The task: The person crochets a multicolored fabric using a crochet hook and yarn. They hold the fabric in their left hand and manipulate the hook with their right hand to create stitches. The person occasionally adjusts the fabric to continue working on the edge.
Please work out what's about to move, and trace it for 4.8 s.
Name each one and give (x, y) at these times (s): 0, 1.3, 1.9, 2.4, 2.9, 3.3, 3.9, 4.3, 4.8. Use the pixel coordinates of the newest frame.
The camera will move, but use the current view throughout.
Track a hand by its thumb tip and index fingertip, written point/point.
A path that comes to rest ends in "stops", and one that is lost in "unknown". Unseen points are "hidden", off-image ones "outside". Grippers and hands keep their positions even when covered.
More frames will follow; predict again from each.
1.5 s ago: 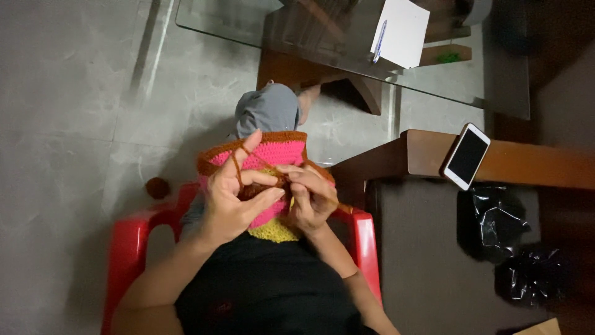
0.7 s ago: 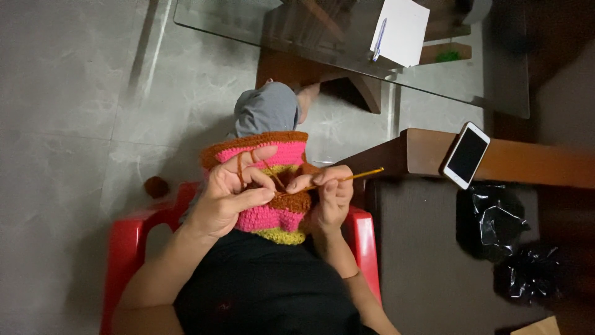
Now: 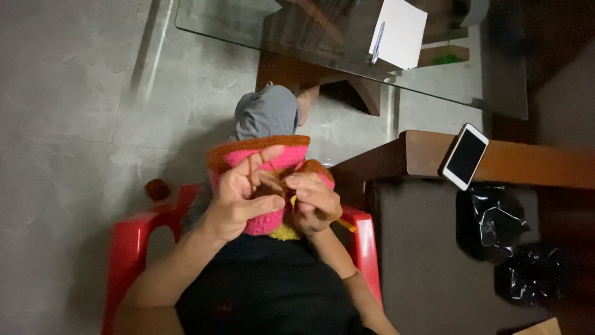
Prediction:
pink, yellow and brown crocheted fabric: (270, 186) (267, 185) (266, 185) (267, 185) (267, 185) (266, 186) (265, 183) (267, 184) (277, 175)
orange crochet hook: (323, 209) (326, 193) (318, 189) (308, 203) (332, 197) (336, 185) (320, 191) (265, 124) (253, 110)
left hand: (290, 206)/(281, 148) (281, 197)/(271, 148) (291, 197)/(274, 146) (282, 192)/(261, 137) (273, 194)/(264, 144) (271, 192)/(273, 152) (282, 183)/(281, 181) (235, 143)/(237, 162) (225, 136)/(230, 156)
right hand: (305, 208)/(294, 195) (322, 194)/(308, 186) (305, 183)/(296, 182) (283, 190)/(284, 185) (329, 199)/(318, 191) (329, 191)/(314, 188) (297, 186)/(295, 183) (288, 172)/(290, 166) (315, 131)/(321, 113)

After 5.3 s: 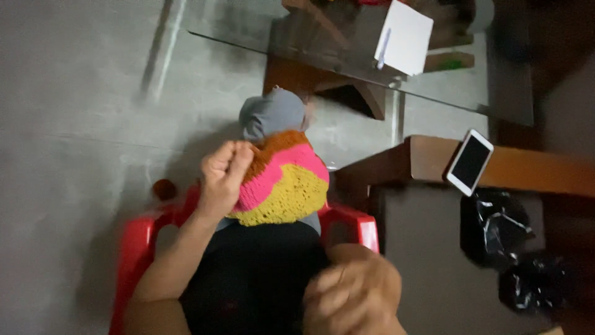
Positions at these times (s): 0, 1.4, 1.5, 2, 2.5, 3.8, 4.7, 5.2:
pink, yellow and brown crocheted fabric: (281, 181) (277, 197) (279, 196) (267, 182) (261, 187) stops
orange crochet hook: hidden (320, 177) (323, 172) (312, 199) (314, 215) (323, 195) (322, 182) (317, 198)
left hand: (248, 151)/(242, 171) (278, 199)/(260, 133) (275, 202)/(261, 137) (267, 198)/(264, 147) (277, 208)/(267, 145) (284, 195)/(262, 140) (273, 190)/(269, 149) (284, 196)/(239, 131)
right hand: outside (322, 172)/(314, 172) (333, 168)/(320, 167) (323, 208)/(299, 200) (303, 218)/(295, 203) (315, 191)/(303, 183) (330, 183)/(314, 183) (301, 193)/(294, 185)

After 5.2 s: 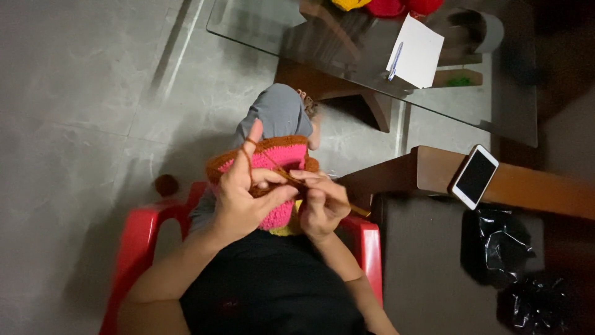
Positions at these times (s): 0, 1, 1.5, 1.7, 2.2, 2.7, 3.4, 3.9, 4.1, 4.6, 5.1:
orange crochet hook: (327, 195) (319, 197) (339, 191) (340, 189) (334, 183) (323, 198) (340, 187) (300, 198) (325, 211) (323, 192) (312, 194)
left hand: (296, 191)/(257, 125) (285, 193)/(259, 127) (275, 202)/(275, 143) (282, 202)/(279, 137) (285, 196)/(284, 145) (287, 198)/(280, 137) (285, 194)/(283, 150) (286, 191)/(278, 142) (282, 190)/(275, 144) (295, 199)/(290, 153) (291, 193)/(245, 126)
right hand: (313, 189)/(305, 182) (303, 198)/(298, 187) (348, 194)/(331, 190) (349, 195)/(327, 189) (346, 186)/(325, 185) (316, 204)/(306, 187) (345, 187)/(330, 188) (294, 208)/(286, 193) (320, 221)/(294, 196) (322, 193)/(307, 186) (293, 199)/(290, 190)

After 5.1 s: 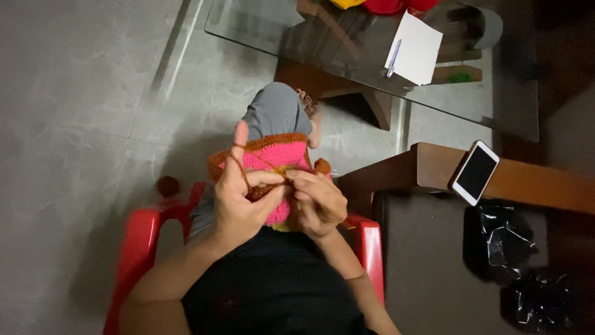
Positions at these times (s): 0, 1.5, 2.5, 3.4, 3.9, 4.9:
orange crochet hook: (311, 191) (304, 198) (321, 184) (331, 176) (340, 198) (322, 196)
left hand: (291, 190)/(243, 124) (285, 188)/(265, 130) (295, 194)/(278, 144) (284, 197)/(282, 146) (276, 188)/(277, 154) (276, 185)/(273, 149)
right hand: (292, 196)/(290, 188) (287, 199)/(288, 186) (313, 180)/(302, 177) (343, 175)/(328, 171) (332, 193)/(325, 193) (311, 204)/(306, 201)

